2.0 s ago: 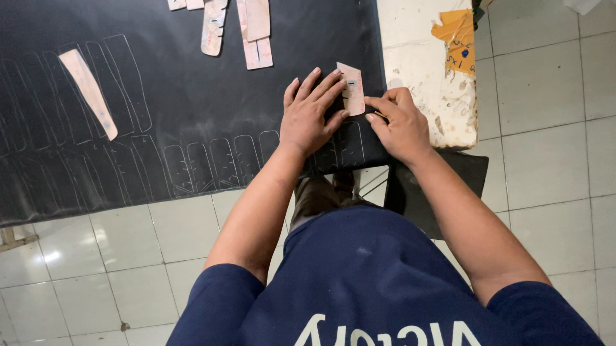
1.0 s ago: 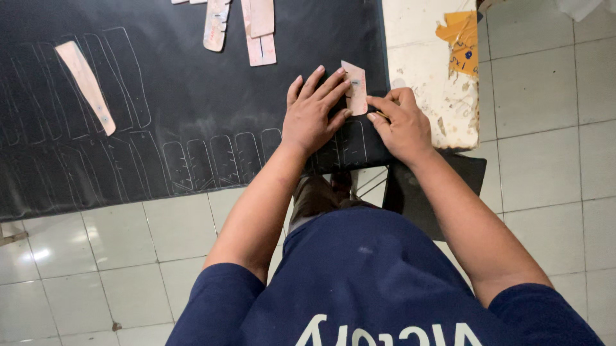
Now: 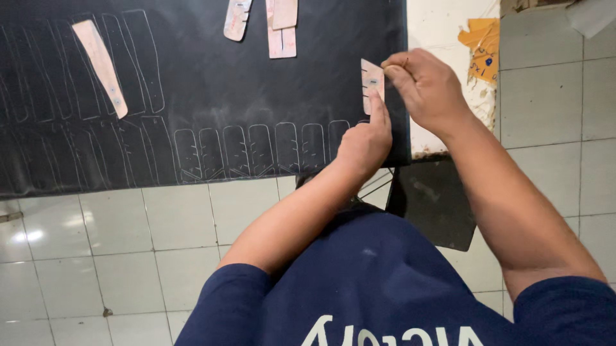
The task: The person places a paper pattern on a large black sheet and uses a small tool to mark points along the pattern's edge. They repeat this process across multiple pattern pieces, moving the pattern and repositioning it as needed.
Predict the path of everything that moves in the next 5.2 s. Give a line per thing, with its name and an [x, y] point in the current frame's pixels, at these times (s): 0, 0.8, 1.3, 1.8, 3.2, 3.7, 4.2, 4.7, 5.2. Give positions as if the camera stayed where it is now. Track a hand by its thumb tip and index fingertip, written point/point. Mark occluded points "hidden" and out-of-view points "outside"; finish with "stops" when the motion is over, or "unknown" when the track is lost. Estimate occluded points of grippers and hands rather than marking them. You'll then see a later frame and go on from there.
small pink notched paper pattern with slanted tip: [372, 86] [374, 88] [374, 88] [374, 85] [376, 88] [375, 88] [375, 89] [372, 88] [351, 89]
thin gold marking pen: [389, 66] [379, 85] [380, 74] [377, 61] [392, 115] [386, 104] [390, 84] [400, 92] [376, 108]
left hand: [377, 128]/[377, 103] [380, 133]/[373, 98] [384, 127]/[374, 93] [382, 126]/[380, 111] [363, 106]/[364, 106] [365, 106]/[364, 106] [364, 109]/[363, 107] [360, 112]/[365, 93] [336, 114]/[337, 89]
right hand: [391, 73]/[389, 69] [372, 88]/[374, 88] [372, 77]/[375, 78] [373, 62]/[376, 63] [387, 118]/[390, 116] [382, 102]/[383, 103] [387, 84]/[388, 81] [400, 89]/[392, 90] [368, 113]/[366, 96]

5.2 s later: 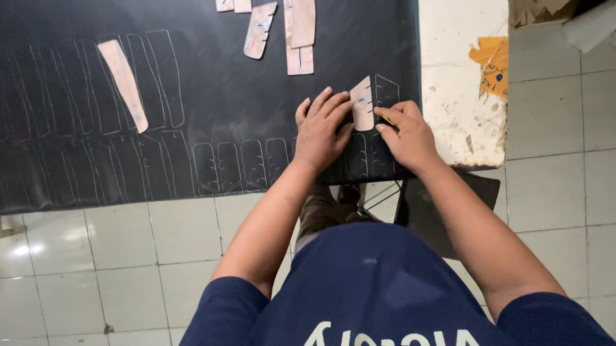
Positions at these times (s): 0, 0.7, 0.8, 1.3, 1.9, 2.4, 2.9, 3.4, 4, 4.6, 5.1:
thin gold marking pen: [387, 121] [383, 122] [383, 123] [382, 124] [382, 125] [382, 124] [377, 79] [354, 102] [372, 70] [381, 79] [385, 90]
left hand: [348, 128]/[349, 104] [351, 123]/[351, 98] [351, 124]/[351, 99] [351, 124]/[350, 99] [351, 124]/[351, 98] [352, 126]/[356, 108] [374, 131]/[363, 110] [373, 136]/[357, 108] [373, 131]/[364, 110] [363, 125]/[365, 122] [352, 124]/[360, 117]
right hand: [380, 127]/[378, 110] [377, 131]/[372, 109] [376, 131]/[372, 109] [375, 133]/[371, 110] [374, 133]/[371, 110] [375, 134]/[370, 111] [379, 83]/[378, 79] [353, 98]/[355, 97] [367, 71]/[370, 70] [378, 75]/[381, 76] [382, 92]/[382, 90]

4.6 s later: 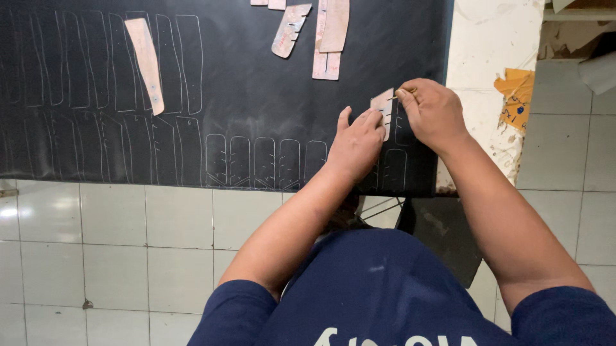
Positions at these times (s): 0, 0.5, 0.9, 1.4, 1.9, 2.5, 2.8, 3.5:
small pink notched paper pattern with slanted tip: [383, 114] [381, 115] [381, 114] [381, 114] [382, 114] [381, 113] [381, 114] [356, 118]
thin gold marking pen: [402, 94] [405, 105] [405, 115] [403, 125] [387, 143] [402, 110] [399, 108] [392, 129]
left hand: [378, 137]/[380, 134] [366, 134]/[375, 129] [368, 130]/[374, 121] [365, 130]/[372, 129] [369, 126]/[371, 127] [368, 128]/[369, 126] [367, 132]/[366, 128] [331, 121]/[332, 99]
right hand: [400, 90]/[402, 91] [402, 108]/[402, 105] [406, 115]/[404, 113] [404, 128]/[403, 125] [384, 146]/[388, 142] [401, 110]/[400, 107] [400, 107]/[397, 107] [385, 132]/[381, 120]

